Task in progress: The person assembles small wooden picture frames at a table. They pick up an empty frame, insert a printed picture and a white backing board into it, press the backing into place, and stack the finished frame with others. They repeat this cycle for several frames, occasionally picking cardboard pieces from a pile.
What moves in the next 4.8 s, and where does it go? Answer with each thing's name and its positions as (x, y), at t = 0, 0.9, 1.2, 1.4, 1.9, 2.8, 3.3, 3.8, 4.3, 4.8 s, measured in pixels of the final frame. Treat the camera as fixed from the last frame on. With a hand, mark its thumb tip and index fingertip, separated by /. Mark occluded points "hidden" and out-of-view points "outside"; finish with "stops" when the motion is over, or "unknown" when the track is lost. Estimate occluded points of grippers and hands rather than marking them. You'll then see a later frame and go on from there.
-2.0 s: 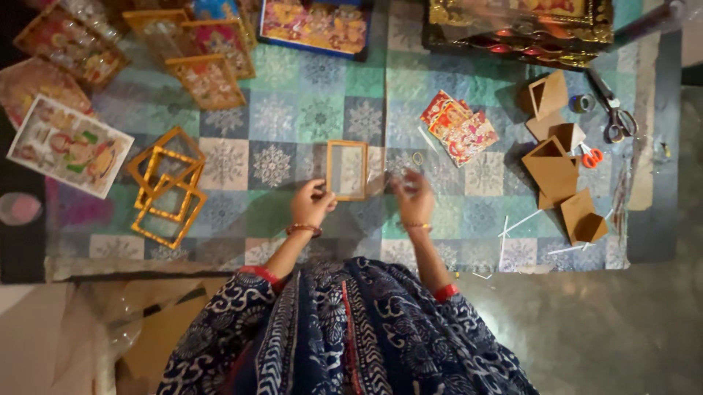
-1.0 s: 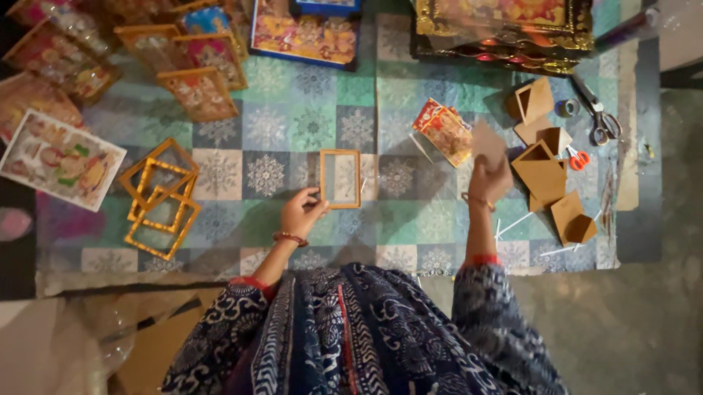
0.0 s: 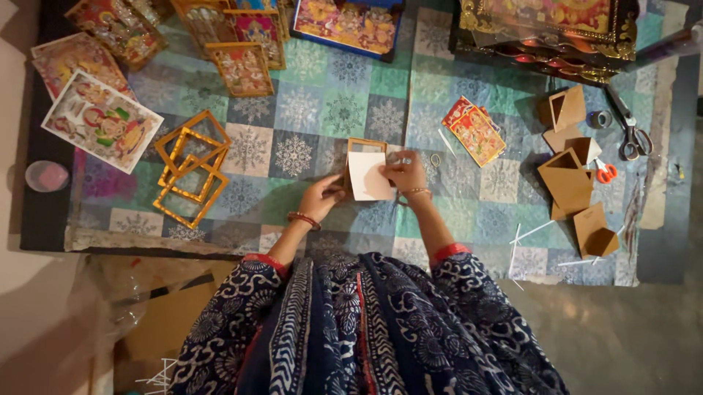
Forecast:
small golden wooden frame: (366, 160) (363, 169) (363, 169) (364, 169) (360, 168) (350, 171) (358, 169) (364, 167) stops
deity print with white back: (370, 176) (364, 167) (364, 167) (365, 167) (360, 167) (352, 170) (359, 169) (365, 142) hidden hidden
brown backing board with stand: (594, 232) (594, 232) (594, 232) (594, 232) (594, 232) (594, 232) (525, 208) (365, 174) (365, 166) (363, 163)
left hand: (348, 190)/(345, 170) (349, 187)/(342, 176) (351, 189)/(342, 176) (351, 186)/(344, 176) (350, 189)/(341, 174) (339, 195)/(329, 181) (342, 191)/(336, 176) (347, 188)/(342, 169) stops
right hand: (376, 164)/(394, 147) (378, 152)/(393, 142) (377, 152)/(390, 145) (380, 174)/(394, 163) (373, 189)/(384, 182) (561, 240)/(600, 218) (501, 239)/(523, 221) (372, 200)/(374, 185) (372, 194)/(372, 179) (379, 188)/(383, 167)

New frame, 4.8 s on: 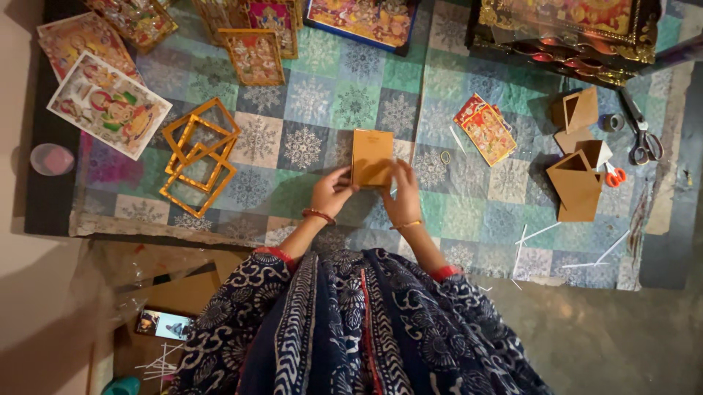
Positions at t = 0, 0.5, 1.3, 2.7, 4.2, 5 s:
small golden wooden frame: (371, 159) (371, 157) (368, 157) (378, 169) (377, 173) (364, 157)
brown backing board with stand: (372, 158) (372, 156) (369, 156) (379, 169) (378, 172) (366, 155)
right hand: (384, 184)/(389, 163) (386, 183)/(381, 178) (390, 176)/(383, 173) (397, 164)/(394, 160) (387, 145)/(386, 143) (376, 185)/(373, 181)

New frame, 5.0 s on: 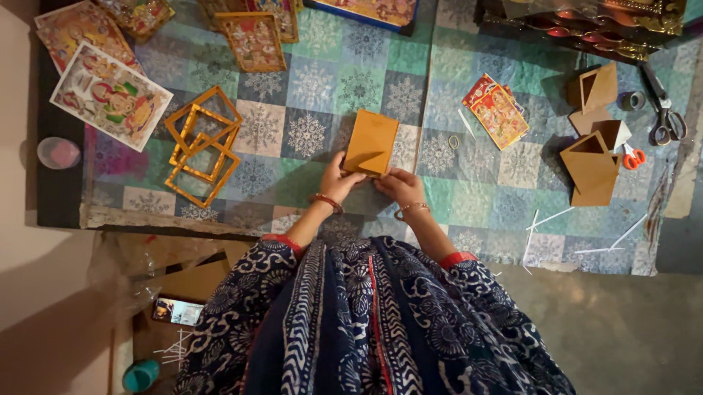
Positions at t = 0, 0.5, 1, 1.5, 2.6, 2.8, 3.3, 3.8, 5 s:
small golden wooden frame: (370, 144) (374, 143) (373, 143) (377, 142) (366, 150) (364, 152) (376, 163) (375, 163) (390, 134)
brown backing board with stand: (370, 143) (374, 142) (373, 142) (376, 142) (366, 150) (364, 152) (374, 180) (371, 184) hidden
left hand: (366, 169)/(357, 148) (356, 163)/(357, 148) (354, 162)/(360, 157) (355, 160)/(362, 157) (350, 147)/(346, 143) (350, 149)/(346, 146) (374, 154)/(373, 149) (372, 158)/(371, 152) (369, 149)/(353, 119)
right hand: (383, 172)/(379, 168) (385, 172)/(382, 169) (379, 173)/(379, 163) (379, 173)/(381, 161) (376, 178)/(381, 159) (378, 177)/(381, 160) (386, 160)/(385, 155) (380, 161)/(381, 152) (396, 152)/(396, 144)

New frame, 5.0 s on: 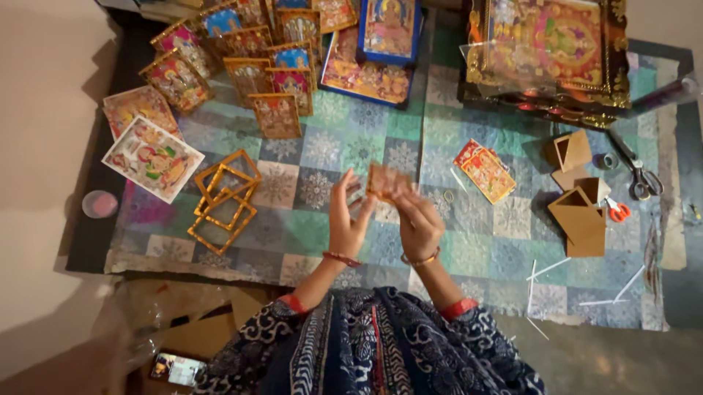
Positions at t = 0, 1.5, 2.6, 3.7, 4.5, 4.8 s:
small golden wooden frame: (390, 184) (262, 144) (211, 89) stops
deity print with white back: (390, 184) (262, 146) (211, 89) stops
small golden wooden frame: (227, 176) (227, 176) (227, 176) (297, 192) (377, 224) (374, 224)
clear plastic sheet: hidden hidden hidden hidden (514, 90) (528, 101)
left hand: (372, 199)/(358, 173) (242, 161)/(235, 156) (232, 166)/(223, 147) (286, 212)/(293, 208) (350, 244)/(362, 238) (350, 241)/(359, 235)
right hand: (397, 202)/(396, 195) (398, 203)/(395, 194) (410, 218)/(407, 212) (397, 224)/(396, 218) (546, 90)/(533, 94) (562, 97)/(554, 99)

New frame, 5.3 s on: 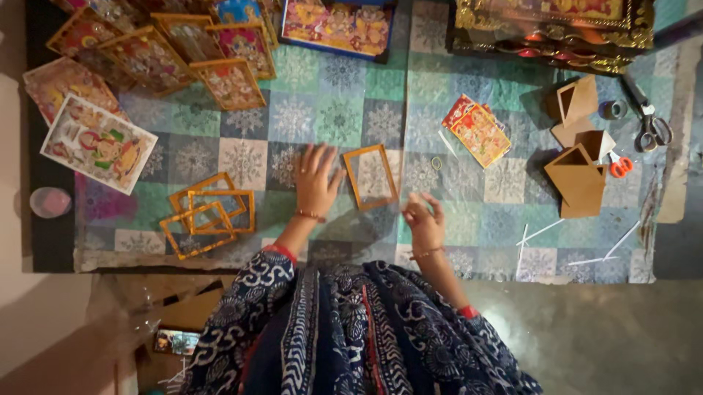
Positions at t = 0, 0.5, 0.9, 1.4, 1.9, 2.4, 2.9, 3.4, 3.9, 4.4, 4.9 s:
clear plastic sheet: (409, 181) (377, 176) (371, 177) (370, 177) (369, 176) (369, 176) (369, 177) (371, 176) (372, 176) (369, 177) (366, 167)
left hand: (346, 172)/(338, 151) (346, 159)/(349, 145) (341, 160)/(345, 153) (340, 160)/(344, 154) (339, 159)/(343, 154) (339, 160)/(343, 154) (340, 160)/(344, 155) (342, 164)/(342, 158) (349, 170)/(346, 160) (342, 166)/(340, 153) (361, 189)/(349, 163)
right hand: (418, 200)/(426, 192) (390, 188)/(401, 185) (389, 193)/(398, 186) (389, 192)/(398, 186) (389, 193)/(398, 187) (388, 192)/(397, 187) (385, 192)/(397, 183) (385, 188)/(397, 176) (391, 185)/(406, 179) (395, 182)/(395, 176) (388, 181)/(391, 173)

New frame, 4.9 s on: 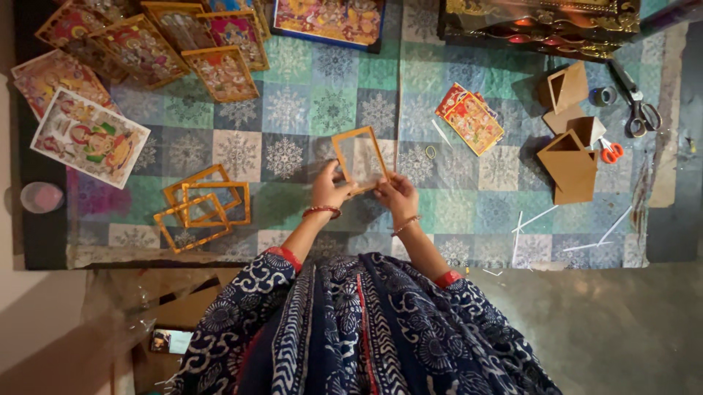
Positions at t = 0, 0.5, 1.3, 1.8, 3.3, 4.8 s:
small golden wooden frame: (361, 160) (351, 161) (351, 159) (356, 147) (353, 155) (354, 157)
deity print with white back: (475, 124) (467, 122) (468, 119) (356, 172) (353, 152) (354, 157)
brown backing board with stand: (567, 161) (567, 161) (567, 161) (567, 161) (567, 161) (445, 148)
right hand: (383, 174)/(386, 166) (457, 140)/(495, 101) (469, 137)/(491, 113) (362, 197)/(355, 187) (346, 208)/(351, 166) (458, 157)/(459, 142)

